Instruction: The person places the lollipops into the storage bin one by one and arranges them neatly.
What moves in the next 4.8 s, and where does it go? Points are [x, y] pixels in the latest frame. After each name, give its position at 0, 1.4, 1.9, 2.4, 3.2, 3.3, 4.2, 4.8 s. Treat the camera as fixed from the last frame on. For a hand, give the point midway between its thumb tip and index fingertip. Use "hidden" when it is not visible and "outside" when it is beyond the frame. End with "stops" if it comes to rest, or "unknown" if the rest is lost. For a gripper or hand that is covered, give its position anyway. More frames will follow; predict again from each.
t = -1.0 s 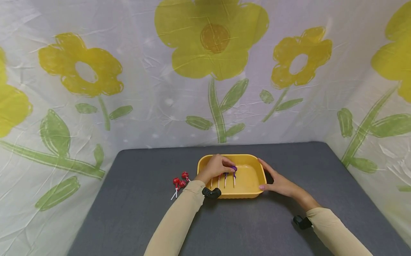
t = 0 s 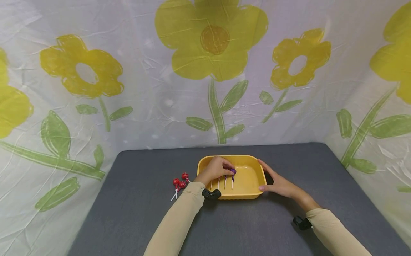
left hand: [231, 171] [231, 171] [233, 164] [222, 146] [177, 155] [176, 158] [173, 173] [173, 177]

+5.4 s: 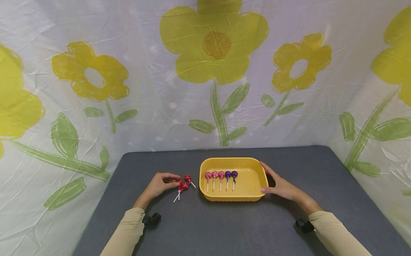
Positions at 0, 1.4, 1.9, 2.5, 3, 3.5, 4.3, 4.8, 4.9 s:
red lollipop: [179, 186] [178, 184] [180, 176] [188, 169] [194, 160] [205, 154] [221, 150] [232, 153] [233, 154]
left hand: [177, 181] [176, 179] [179, 172] [186, 165] [192, 158] [203, 151] [218, 146] [229, 150] [230, 151]

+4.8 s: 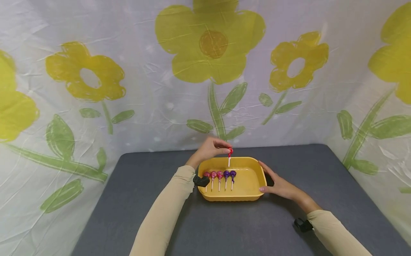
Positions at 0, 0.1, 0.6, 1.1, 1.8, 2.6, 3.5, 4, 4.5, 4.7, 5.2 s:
red lollipop: [230, 153] [231, 154] [236, 157] [240, 161] [242, 165] [242, 170] [241, 173] stops
left hand: [227, 149] [228, 150] [233, 153] [236, 157] [239, 160] [239, 166] [240, 169] stops

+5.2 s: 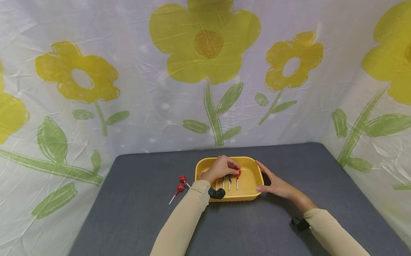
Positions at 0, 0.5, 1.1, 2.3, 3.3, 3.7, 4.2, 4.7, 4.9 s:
left hand: [237, 170] [236, 172] [236, 172] [239, 159] [196, 146] [178, 163] [176, 182] [178, 187] [178, 187]

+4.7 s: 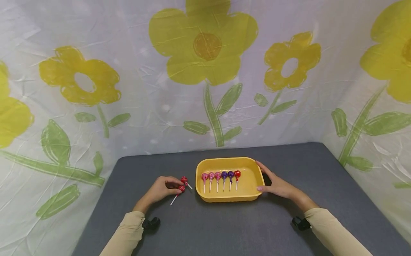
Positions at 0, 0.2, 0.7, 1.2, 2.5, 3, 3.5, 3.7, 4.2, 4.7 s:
red lollipop: [180, 191] [181, 190] [181, 185] [187, 174] [211, 155] [219, 154] [226, 154] [228, 154] [234, 157] [240, 162]
left hand: [179, 188] [179, 188] [180, 182] [185, 171] [209, 153] [217, 151] [224, 151] [225, 152] [230, 153] [236, 158]

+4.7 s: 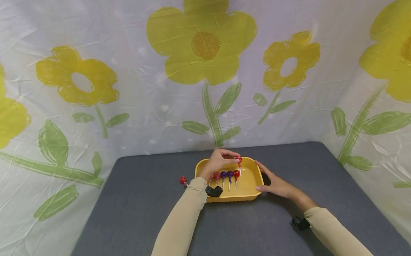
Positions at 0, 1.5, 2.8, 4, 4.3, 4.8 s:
red lollipop: [239, 161] [245, 172] [244, 175] stops
left hand: [235, 158] [243, 169] stops

